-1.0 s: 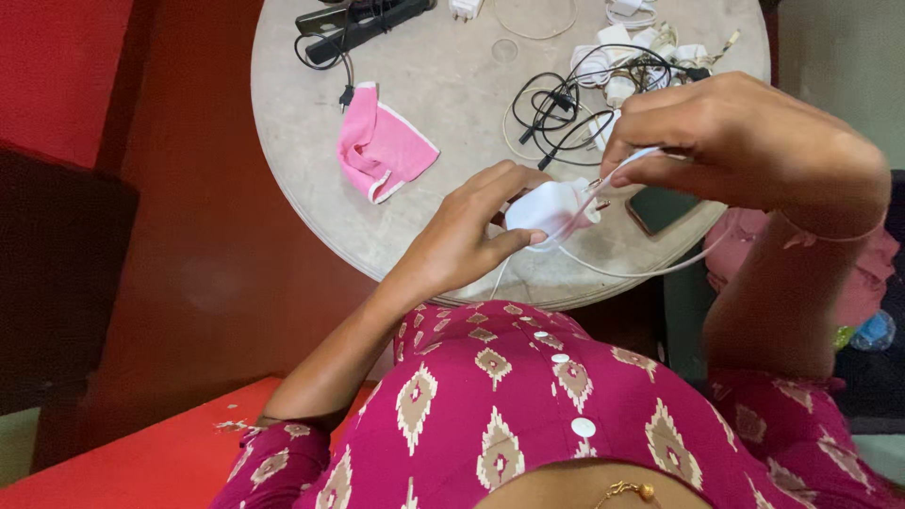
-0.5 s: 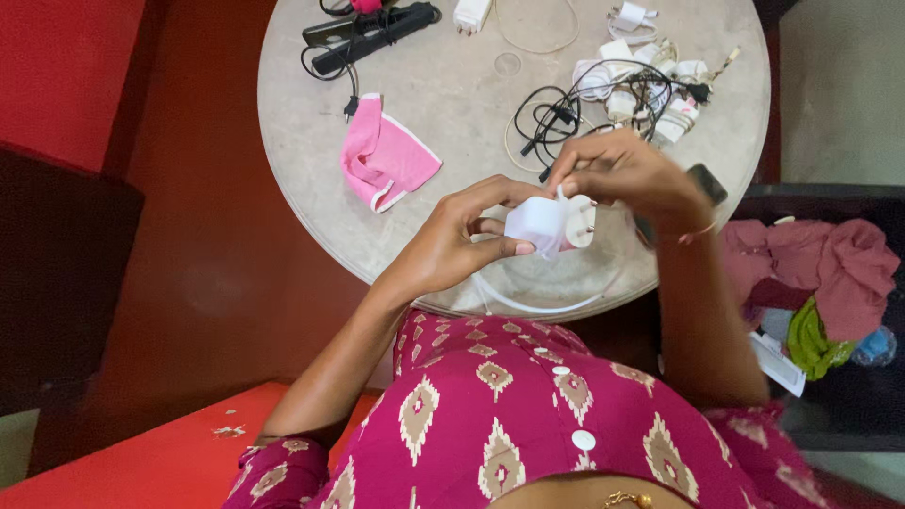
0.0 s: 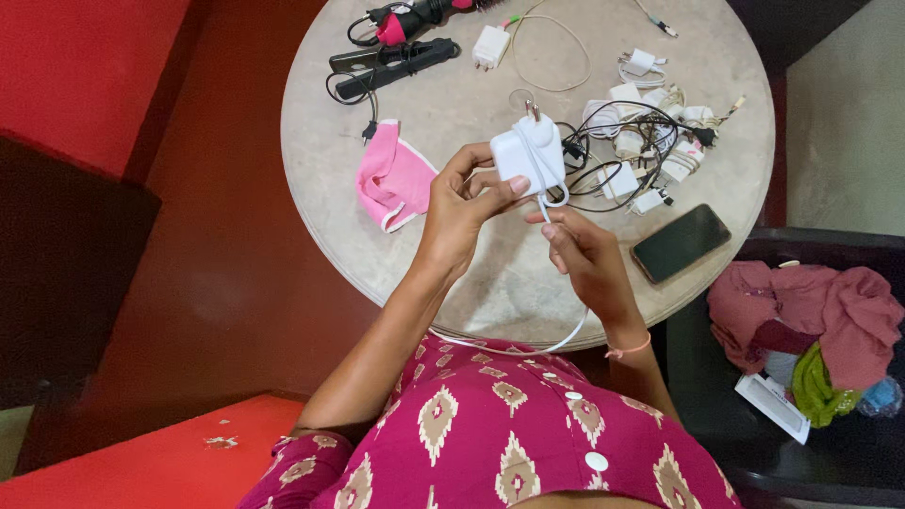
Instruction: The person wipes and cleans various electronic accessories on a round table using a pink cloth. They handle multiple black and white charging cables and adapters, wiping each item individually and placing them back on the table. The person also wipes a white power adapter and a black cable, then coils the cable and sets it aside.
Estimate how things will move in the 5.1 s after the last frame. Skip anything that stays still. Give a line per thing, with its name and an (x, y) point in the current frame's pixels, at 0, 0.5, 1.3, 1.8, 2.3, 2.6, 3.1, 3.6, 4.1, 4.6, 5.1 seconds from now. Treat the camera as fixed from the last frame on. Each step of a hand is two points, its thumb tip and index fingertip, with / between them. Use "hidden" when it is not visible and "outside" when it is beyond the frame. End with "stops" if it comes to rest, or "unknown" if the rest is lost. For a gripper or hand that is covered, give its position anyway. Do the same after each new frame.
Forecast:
white power adapter with attached cable: (527, 156) (519, 149) (533, 169) (543, 217) (546, 245) (549, 242) (545, 214) (508, 151) (540, 219) (564, 251) (502, 153)
left hand: (520, 183)/(511, 153) (522, 181)/(502, 152) (534, 198)/(512, 171) (531, 240)/(532, 200) (535, 267)/(543, 220) (535, 264)/(545, 219) (524, 244)/(533, 196) (512, 183)/(493, 154) (537, 253)/(527, 207) (536, 276)/(548, 228) (499, 182)/(488, 157)
right hand: (547, 229)/(530, 221) (554, 236)/(543, 217) (581, 211)/(565, 206) (590, 222)/(585, 211) (570, 193)/(561, 189) (568, 183)/(561, 181) (558, 191)/(550, 195) (540, 238)/(535, 222) (587, 220)/(583, 206) (569, 203)/(564, 200) (543, 246)/(532, 246)

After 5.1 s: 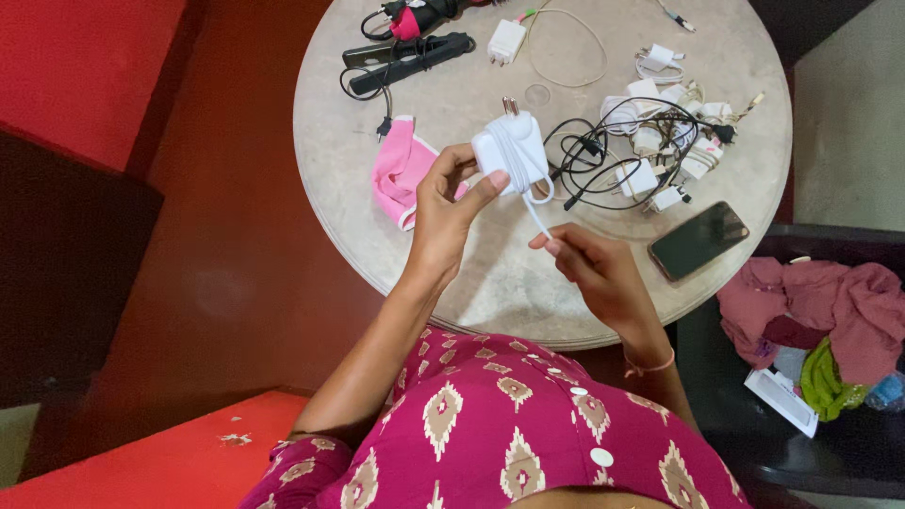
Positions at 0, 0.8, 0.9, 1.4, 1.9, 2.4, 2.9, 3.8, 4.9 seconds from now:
white power adapter with attached cable: (511, 153) (556, 254) (565, 254) (527, 187) (538, 184) (541, 180) (527, 170) (502, 191) (552, 210)
left hand: (507, 183)/(496, 157) (537, 275)/(548, 239) (534, 270)/(546, 234) (501, 195)/(511, 177) (514, 197)/(511, 184) (526, 198)/(512, 183) (516, 194)/(499, 177) (483, 203)/(478, 187) (540, 216)/(535, 204)
right hand: (550, 247)/(539, 247) (571, 201)/(564, 200) (569, 191)/(561, 192) (598, 220)/(577, 203) (623, 226)/(603, 201) (617, 209)/(601, 203) (554, 227)/(570, 206) (534, 242)/(533, 224) (567, 220)/(569, 198)

